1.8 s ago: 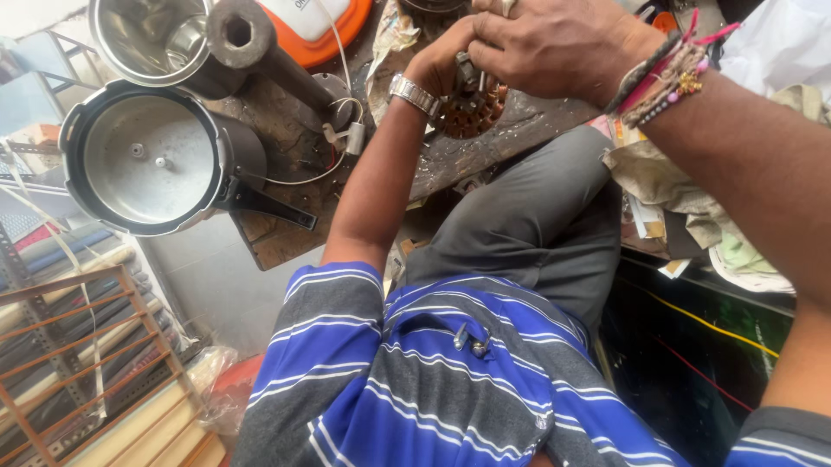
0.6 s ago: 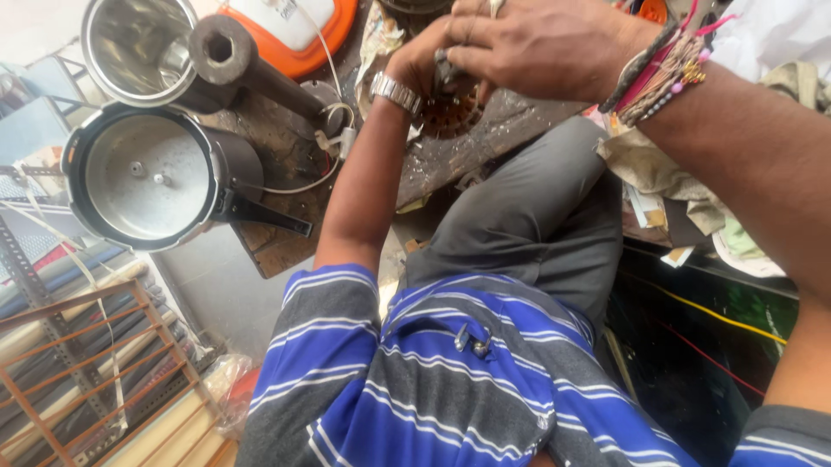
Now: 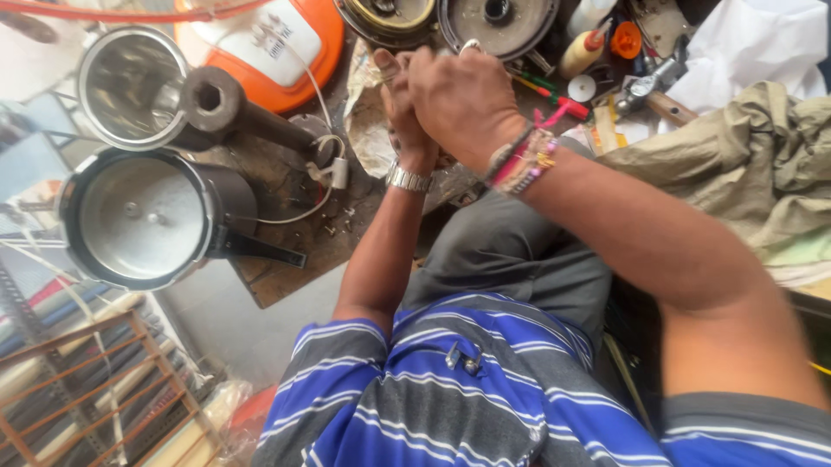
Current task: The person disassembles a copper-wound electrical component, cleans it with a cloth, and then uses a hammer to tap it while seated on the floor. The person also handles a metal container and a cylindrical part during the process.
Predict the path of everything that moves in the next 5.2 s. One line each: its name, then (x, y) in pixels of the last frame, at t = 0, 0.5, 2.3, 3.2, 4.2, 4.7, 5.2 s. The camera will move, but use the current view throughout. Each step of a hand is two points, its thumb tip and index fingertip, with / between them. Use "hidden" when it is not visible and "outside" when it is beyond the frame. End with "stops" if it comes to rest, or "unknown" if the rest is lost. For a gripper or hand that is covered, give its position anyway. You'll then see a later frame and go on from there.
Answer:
copper-wound fan stator: (442, 145) (444, 148) (442, 131) (433, 135) (435, 126) (439, 124) (443, 125)
metal bearing puller: (436, 116) (438, 122) (439, 97) hidden (431, 95) (441, 90) (457, 99)
left hand: (402, 62)/(428, 71) (448, 70)/(467, 68) (442, 58)/(459, 55) (428, 66)/(450, 68) (430, 61)/(445, 72) (444, 64)/(452, 61) (453, 53)/(472, 59)
right hand: (418, 73)/(431, 73) (456, 102)/(435, 79) (461, 88)/(445, 54) (442, 92)/(435, 65) unknown

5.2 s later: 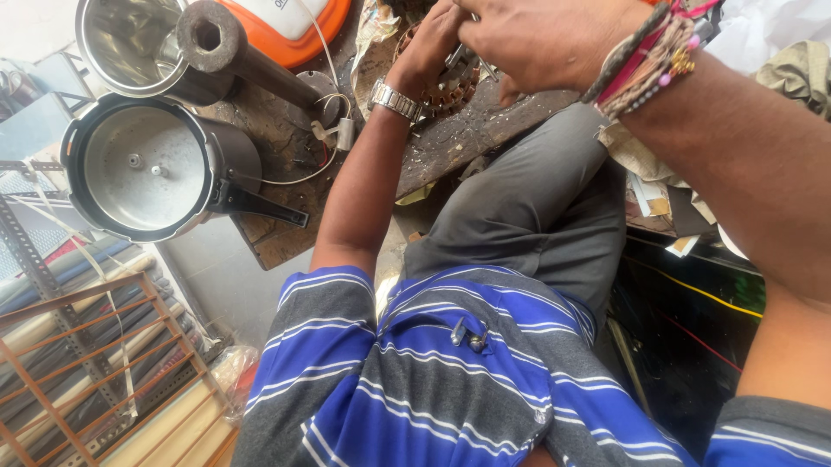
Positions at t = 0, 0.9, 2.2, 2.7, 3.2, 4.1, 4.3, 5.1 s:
copper-wound fan stator: (449, 88) (470, 84) (472, 71) (464, 69) (449, 48) (438, 78) stops
metal bearing puller: (465, 57) (535, 41) (559, 25) stops
small round ball bearing: hidden hidden hidden (500, 58) (500, 58) (504, 41) (514, 41) (494, 52)
left hand: (461, 6)/(482, 13) (518, 0)/(512, 9) (464, 65)/(443, 62) (456, 65)/(444, 64) (451, 61)/(441, 48) (432, 131)/(408, 101) stops
right hand: (490, 86)/(482, 32) (541, 34)/(527, 56) (609, 59)/(633, 32) (520, 83)/(523, 74) (525, 82)/(528, 75) (517, 48)/(513, 29) (534, 45)/(522, 25) (495, 48)/(502, 28)

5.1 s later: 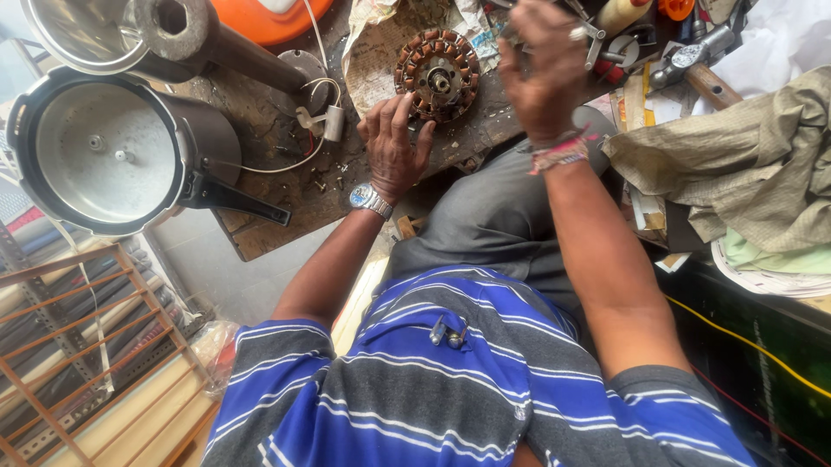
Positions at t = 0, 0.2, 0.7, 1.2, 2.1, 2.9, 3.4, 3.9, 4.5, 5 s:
small round ball bearing: (501, 47) (496, 49) (485, 54) (499, 50) (529, 41) (542, 31) (534, 43) (526, 54) hidden hidden
right hand: (502, 43)/(511, 22) (504, 53)/(502, 36) (489, 69)/(489, 24) (501, 50)/(505, 33) (549, 41)/(532, 40) (533, 39)/(549, 15) (562, 54)/(576, 26) (523, 62)/(530, 39) outside outside

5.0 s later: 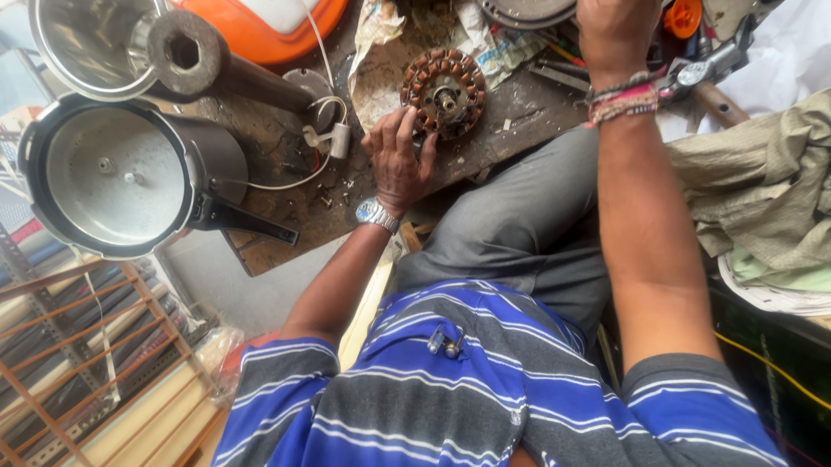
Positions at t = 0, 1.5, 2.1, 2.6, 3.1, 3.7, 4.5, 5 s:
left hand: (432, 138)/(412, 108) (451, 110)/(422, 62) (456, 118)/(432, 67) (468, 134)/(415, 75) (463, 134)/(416, 76) (466, 130)/(415, 74) (465, 129)/(429, 80) (467, 133)/(432, 85)
right hand: (583, 3)/(580, 5) (489, 106)/(489, 94) (498, 91)/(500, 75) unknown

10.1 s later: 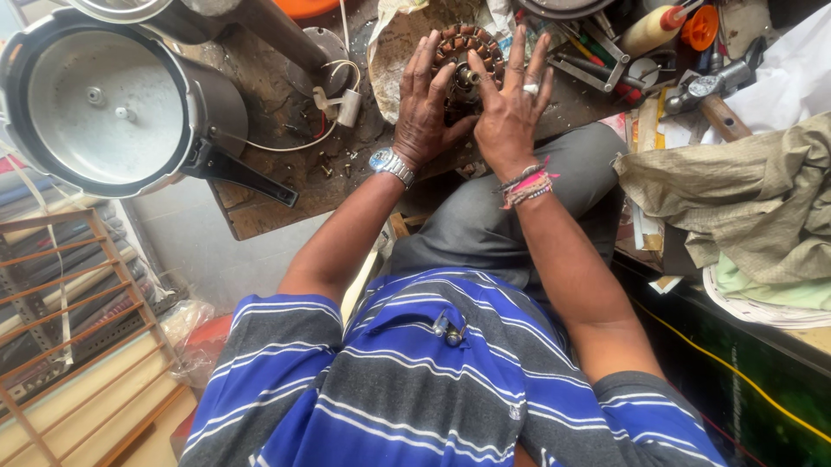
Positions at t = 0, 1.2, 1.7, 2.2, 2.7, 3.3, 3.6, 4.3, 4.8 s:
copper-wound fan stator: (465, 70) (465, 70) (465, 70) (465, 70) (465, 70) (465, 70) (465, 70) (471, 68) (498, 103)
left hand: (481, 117)/(454, 60) (478, 112)/(449, 69) (479, 115)/(451, 69) (397, 89)/(355, 56) (386, 66)/(385, 86) (384, 66)/(391, 77) (391, 62)/(379, 40) (478, 83)/(459, 60) (495, 109)/(484, 85)
right hand: (505, 97)/(472, 55) (508, 75)/(485, 72) (510, 74)/(487, 62) (454, 139)/(445, 101) (409, 123)/(407, 62) (397, 125)/(391, 81) (440, 134)/(435, 115) (510, 96)/(520, 69) (482, 55)/(484, 61)

